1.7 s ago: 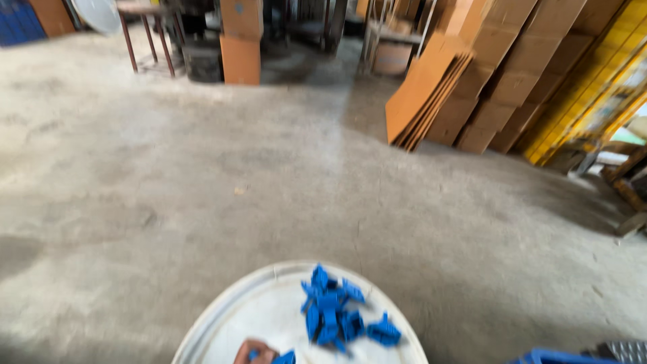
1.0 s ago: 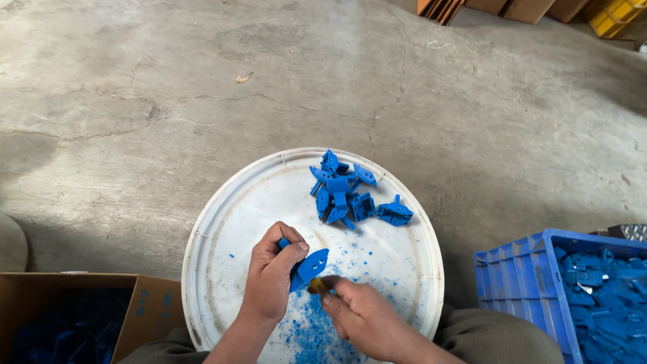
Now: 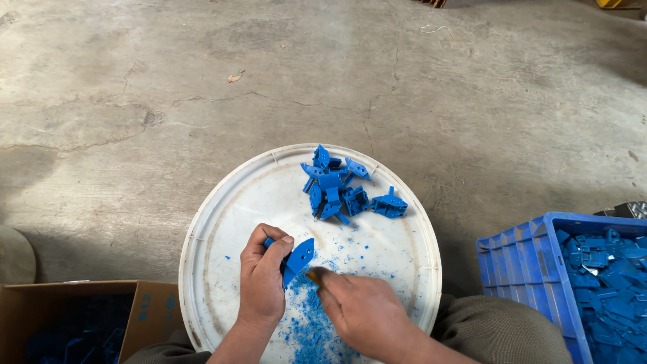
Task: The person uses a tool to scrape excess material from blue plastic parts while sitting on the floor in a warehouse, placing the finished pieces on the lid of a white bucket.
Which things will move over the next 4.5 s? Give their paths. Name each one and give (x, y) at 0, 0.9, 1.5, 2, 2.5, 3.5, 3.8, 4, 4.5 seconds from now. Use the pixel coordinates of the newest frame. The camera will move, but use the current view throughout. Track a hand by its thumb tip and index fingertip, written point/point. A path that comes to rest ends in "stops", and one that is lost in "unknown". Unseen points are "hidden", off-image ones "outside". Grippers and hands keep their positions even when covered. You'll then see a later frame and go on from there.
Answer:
blue plastic part: (296, 260) (294, 258) (300, 259) (300, 262) (393, 286) (305, 257) (305, 262) (305, 264) (308, 267)
yellow utility knife: (315, 276) (317, 272) (321, 271) (317, 279) (319, 278) (324, 276) (319, 283) (315, 292) (322, 289)
left hand: (288, 242)/(285, 246) (285, 238)/(281, 245) (289, 238)/(286, 248) (290, 240)/(286, 248) (372, 267)/(366, 256) (298, 232)/(294, 245) (297, 240)/(294, 249) (297, 241)/(294, 249) (299, 245)/(298, 250)
right hand: (321, 295)/(318, 278) (323, 290)/(321, 273) (326, 287)/(326, 272) (323, 296)/(325, 288) (299, 271)/(294, 258) (330, 290)/(323, 268) (326, 296)/(325, 286) (322, 305)/(321, 307) (325, 306)/(323, 296)

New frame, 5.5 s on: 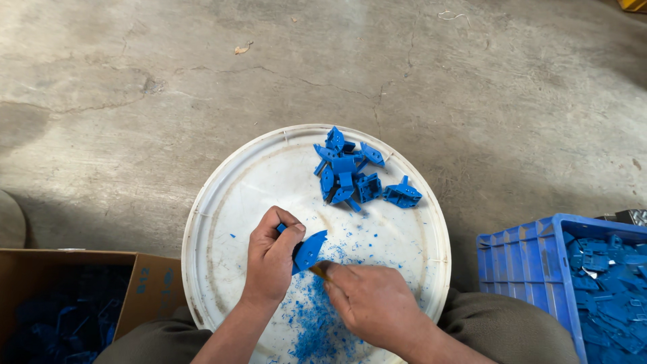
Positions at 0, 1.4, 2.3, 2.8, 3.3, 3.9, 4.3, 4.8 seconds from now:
blue plastic part: (307, 251) (296, 255) (299, 266) (300, 267) (298, 258) (302, 257) (302, 251) (300, 257)
yellow utility knife: (318, 270) (341, 262) (320, 276) (319, 278) (320, 265) (324, 260) (325, 252) (329, 263)
left hand: (299, 228)/(298, 234) (320, 291)/(313, 245) (312, 305)/(316, 260) (312, 306)/(317, 264) (327, 281)/(318, 252) (334, 275)/(320, 250) (334, 265)/(316, 239) (323, 280)/(316, 243)
right hand: (328, 289)/(326, 276) (349, 267)/(340, 255) (324, 287)/(330, 273) (323, 287)/(329, 276) (334, 276)/(331, 257) (337, 274)/(331, 256) (336, 266)/(331, 252) (332, 270)/(331, 260)

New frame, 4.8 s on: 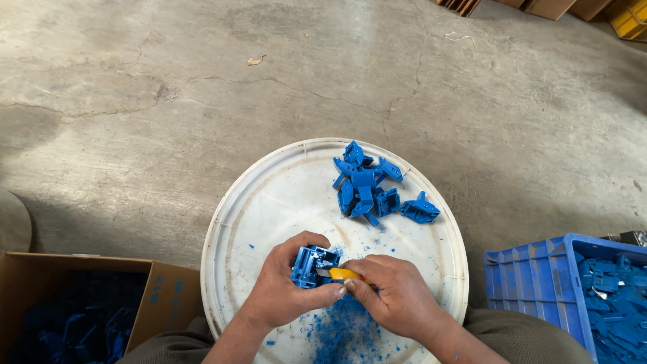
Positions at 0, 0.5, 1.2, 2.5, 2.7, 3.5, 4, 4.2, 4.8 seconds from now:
left hand: (339, 292)/(330, 254) (338, 291)/(332, 254) (343, 285)/(330, 256) (331, 283)/(329, 258) (330, 284)/(329, 257) (348, 279)/(328, 249) (351, 280)/(326, 248) stops
right hand: (347, 282)/(344, 271) (345, 283)/(345, 272) (347, 279)/(344, 264) (346, 274)/(345, 278) (346, 273)/(345, 280) (349, 270)/(344, 271) (350, 267)/(351, 285) stops

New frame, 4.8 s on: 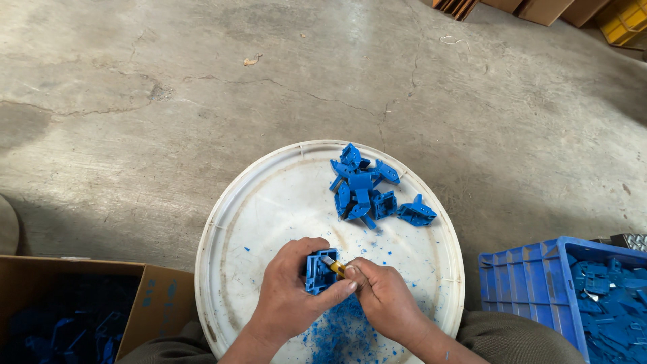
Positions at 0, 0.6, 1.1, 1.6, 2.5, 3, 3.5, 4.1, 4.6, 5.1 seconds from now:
yellow utility knife: (337, 267) (335, 268) (331, 271) (338, 268) (336, 268) (342, 267) (340, 269) (337, 282) (346, 284) (342, 288)
left hand: (349, 286)/(326, 249) (351, 285)/(326, 252) (344, 282)/(325, 252) (347, 283)/(326, 252) (350, 283)/(326, 251) (345, 284)/(328, 249) (345, 284)/(328, 250) (335, 300)/(334, 263) (338, 306)/(336, 267) (342, 308)/(337, 267)
right hand: (349, 269)/(349, 286) (352, 279)/(346, 278) (348, 280)/(346, 285) (347, 282)/(342, 266) (349, 281)/(339, 266) (350, 274)/(344, 262) (349, 279)/(343, 261) (344, 285)/(350, 297) (352, 295)/(349, 274) (348, 299)/(348, 281)

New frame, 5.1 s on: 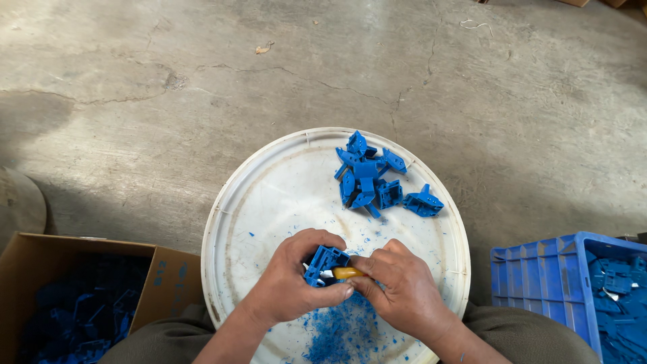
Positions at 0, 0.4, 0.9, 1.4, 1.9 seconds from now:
blue plastic part: (326, 266) (322, 262) (316, 257) (348, 261) (316, 252)
yellow utility knife: (346, 273) (349, 264) (364, 244) (377, 245) (349, 244)
left hand: (345, 293)/(342, 252) (348, 287)/(339, 249) (342, 278)/(323, 235) (353, 296)/(342, 229) (316, 228)/(320, 226)
right hand: (352, 284)/(353, 266) (352, 276)/(353, 257) (369, 253)/(363, 245) (358, 268)/(356, 234) (352, 262)/(345, 254)

